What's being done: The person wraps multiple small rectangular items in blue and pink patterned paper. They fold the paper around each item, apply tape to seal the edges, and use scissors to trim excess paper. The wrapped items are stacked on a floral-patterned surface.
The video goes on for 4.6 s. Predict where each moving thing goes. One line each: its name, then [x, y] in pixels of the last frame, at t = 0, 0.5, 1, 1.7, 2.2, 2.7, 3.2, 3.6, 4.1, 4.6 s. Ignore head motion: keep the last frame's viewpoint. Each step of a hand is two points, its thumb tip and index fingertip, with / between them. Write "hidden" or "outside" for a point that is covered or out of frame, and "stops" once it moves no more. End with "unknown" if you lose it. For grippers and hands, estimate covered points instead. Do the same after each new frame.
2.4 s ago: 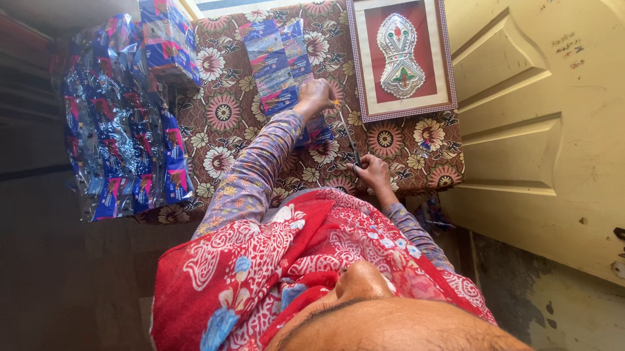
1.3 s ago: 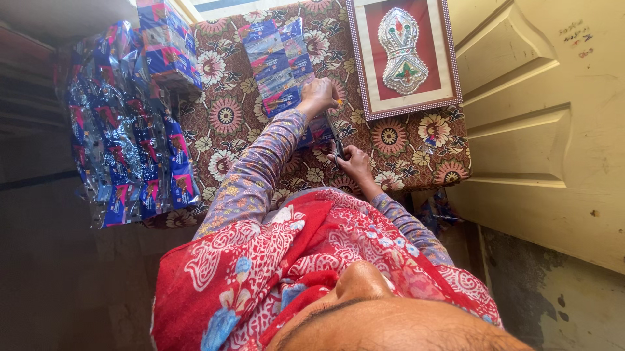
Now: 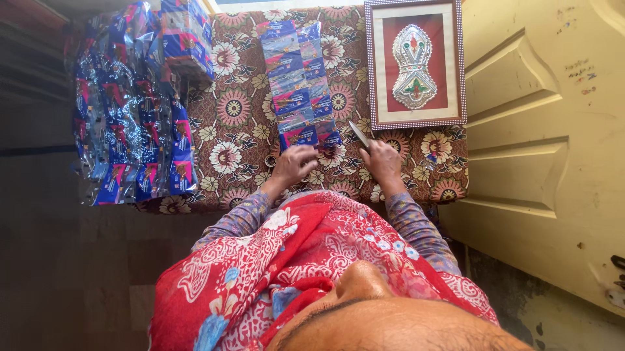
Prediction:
blue and pink wrapped package: [299, 86] [299, 86] [299, 86] [298, 92] [297, 105] [289, 127] [280, 111] [280, 99] [282, 101] [283, 107]
black-handled scissors: [365, 141] [350, 166] stops
left hand: [316, 163]/[315, 153] [313, 149]/[296, 121] [301, 146]/[287, 129] [282, 130]/[280, 125] [265, 133]/[276, 130] [236, 135]/[260, 129] [242, 115]/[250, 105] [262, 109]/[242, 82] [263, 114]/[250, 87] [254, 116]/[230, 71]
right hand: [362, 151]/[371, 145] [315, 141]/[326, 113] [326, 138]/[341, 116] [340, 121]/[337, 110] [344, 122]/[336, 112] [342, 129]/[332, 111] [322, 111]/[322, 101] [319, 103]/[324, 78] [319, 107]/[323, 98] [320, 113]/[323, 99]

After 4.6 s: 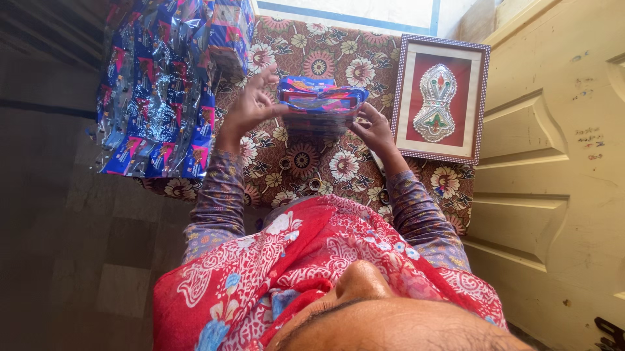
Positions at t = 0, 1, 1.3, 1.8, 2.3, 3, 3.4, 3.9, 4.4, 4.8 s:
black-handled scissors: [379, 162] [379, 162] [379, 162] [379, 162] [386, 174] [385, 176] [384, 183] [423, 163] [414, 132] [404, 122]
left hand: [286, 110]/[272, 65] [324, 70]/[322, 67] [341, 59]/[345, 37] [354, 114]/[348, 93] [342, 107]/[331, 100] [346, 101]/[342, 92] [345, 96]/[344, 93] [353, 104]/[349, 95] [355, 98]/[348, 94] [360, 97]/[359, 84]
right hand: [345, 122]/[349, 110] [350, 117]/[356, 100] [348, 117]/[352, 102] [367, 155]/[374, 152] [388, 204]/[398, 194] [380, 195]/[389, 188] [386, 199]/[387, 192] [408, 182]/[418, 175] [402, 152]/[429, 127] [393, 139]/[419, 112]

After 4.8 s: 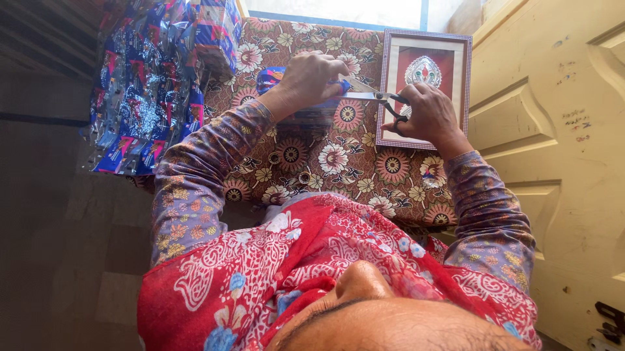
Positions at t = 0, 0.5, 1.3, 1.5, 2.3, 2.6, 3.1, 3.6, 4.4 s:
black-handled scissors: [379, 96] [375, 93] [372, 90] [371, 90] [372, 89] [368, 88] [354, 89] stops
left hand: [345, 88]/[344, 75] [347, 91]/[340, 86] [348, 86]/[338, 85] [347, 85]/[337, 85] [320, 89]/[321, 80] [322, 85]/[319, 81] [322, 83]/[321, 83] [319, 89]/[322, 69] [304, 83]/[301, 80]
right hand: [381, 129]/[405, 101] [377, 126]/[399, 99] [378, 122]/[399, 94] [380, 121]/[401, 93] [383, 115]/[403, 94] [377, 119]/[396, 92] [364, 118]/[382, 90] [366, 115]/[385, 91] [368, 117]/[387, 95]

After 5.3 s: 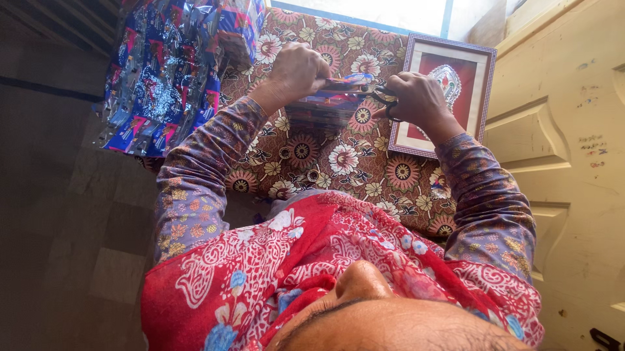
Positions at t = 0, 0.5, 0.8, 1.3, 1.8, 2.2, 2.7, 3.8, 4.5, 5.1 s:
blue and pink wrapped package: [324, 104] [325, 105] [325, 107] [324, 105] [326, 104] [326, 106] [322, 106] [319, 108] [319, 109] [309, 91]
black-handled scissors: [366, 89] [363, 89] [357, 88] [362, 92] [363, 92] [355, 94] [349, 91] [338, 92] [338, 90] [385, 86]
strip of blue and pink wrapping paper: hidden hidden hidden hidden [328, 75] [315, 71] [321, 70] [320, 79] [318, 79] [256, 68]
left hand: [326, 85]/[324, 81] [328, 84]/[328, 82] [329, 83]/[330, 81] [315, 92]/[322, 67] [308, 90]/[309, 82] [310, 90]/[311, 83] [311, 91]/[315, 83] [312, 87]/[317, 81] [313, 86]/[316, 79] [237, 95]/[238, 90]
right hand: [374, 120]/[394, 94] [372, 118]/[392, 94] [365, 117]/[383, 90] [365, 116]/[383, 94] [366, 119]/[385, 93] [362, 118]/[378, 91] [358, 115]/[376, 94] [346, 115]/[364, 92] [345, 114]/[366, 92] [378, 117]/[399, 109]

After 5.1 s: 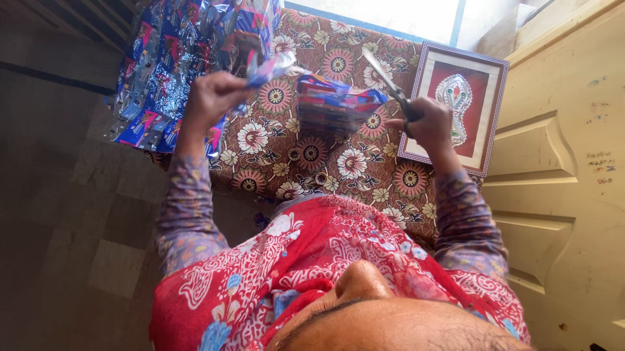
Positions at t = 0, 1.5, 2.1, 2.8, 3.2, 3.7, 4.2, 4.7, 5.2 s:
black-handled scissors: [395, 91] [374, 163] [376, 163] hidden hidden hidden hidden [396, 142] [396, 142]
small yellow tape roll: [321, 178] [321, 178] [317, 175] [337, 116] [340, 98] [321, 90] [302, 72] [331, 49] [339, 45]
left hand: [250, 94]/[250, 90] [293, 196]/[289, 194] [321, 181]/[321, 179] [330, 127]/[322, 126] [325, 119]/[326, 92] [319, 113]/[323, 100] [316, 113]/[316, 107] [329, 130]/[325, 116] [339, 106]/[323, 91]
right hand: [388, 122]/[408, 115] [381, 185]/[387, 176] [377, 181]/[386, 177] [338, 128]/[348, 96] [341, 123]/[348, 104] [344, 108]/[345, 94] [336, 112]/[333, 106] [350, 117]/[350, 113] [354, 114]/[356, 117]

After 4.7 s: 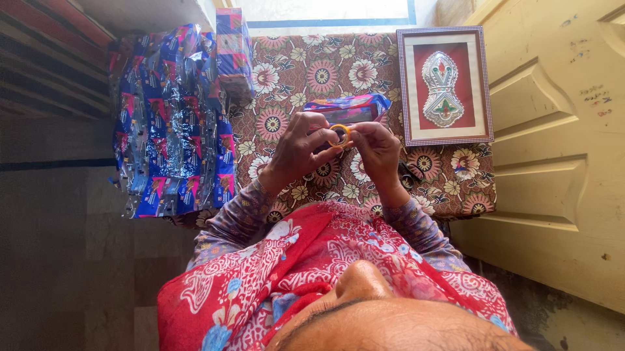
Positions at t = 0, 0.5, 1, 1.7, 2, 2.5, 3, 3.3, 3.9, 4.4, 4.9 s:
blue and pink wrapped package: [346, 111] [346, 111] [346, 111] [346, 111] [346, 111] [334, 118] [333, 120] [336, 115] stops
small yellow tape roll: [339, 136] [320, 119] [331, 93] [328, 114] [331, 102] [333, 94] [334, 96] [333, 97] [333, 94] hidden hidden
left hand: [337, 151]/[330, 140] [342, 126]/[321, 116] [350, 105]/[331, 91] [340, 134]/[330, 111] [343, 116]/[335, 101] [341, 104]/[342, 87] [340, 102]/[340, 89] [343, 102]/[338, 90] [337, 102]/[335, 90] [338, 87]/[340, 76] [340, 81]/[342, 71]
right hand: [355, 132]/[353, 129] [357, 127]/[359, 129] [363, 121]/[366, 125] [349, 129]/[342, 122] [350, 123]/[348, 117] [344, 115]/[354, 109] [345, 113]/[351, 112] [341, 123]/[349, 122] [342, 122]/[349, 119] [339, 125]/[350, 121] [336, 89]/[352, 67]

